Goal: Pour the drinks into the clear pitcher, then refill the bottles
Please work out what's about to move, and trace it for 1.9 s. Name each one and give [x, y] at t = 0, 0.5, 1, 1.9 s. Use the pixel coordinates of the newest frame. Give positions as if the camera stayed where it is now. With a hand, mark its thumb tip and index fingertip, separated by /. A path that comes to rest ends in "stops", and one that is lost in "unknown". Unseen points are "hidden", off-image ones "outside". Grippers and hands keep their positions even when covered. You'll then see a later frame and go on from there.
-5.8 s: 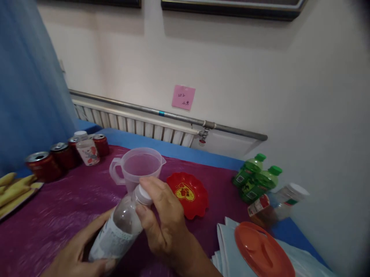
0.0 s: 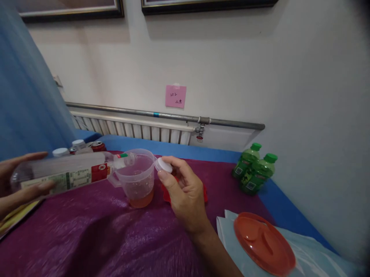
clear tea bottle with red and white label: hidden [105, 201] [108, 215] [111, 226]
white cap of the clear tea bottle: [164, 165] [146, 172] [127, 184] [132, 190]
right hand: [160, 172]/[160, 159] [144, 178]/[146, 165] [129, 197]/[122, 180] [116, 210]/[109, 180]

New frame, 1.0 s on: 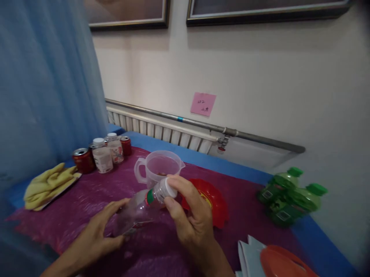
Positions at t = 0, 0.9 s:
clear tea bottle with red and white label: [140, 210] [133, 220]
white cap of the clear tea bottle: [169, 187] [154, 190]
left hand: [129, 228]/[127, 202] [120, 240]/[125, 208]
right hand: [169, 199]/[167, 182] [156, 209]/[157, 180]

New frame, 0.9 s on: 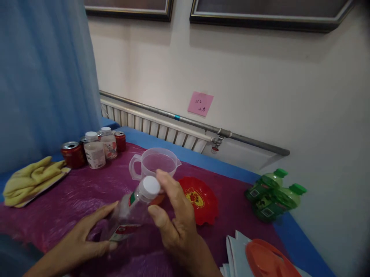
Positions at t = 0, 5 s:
green bottle cap: [298, 189] [202, 166]
right hand: [155, 207]/[158, 178] [189, 175]/[188, 165]

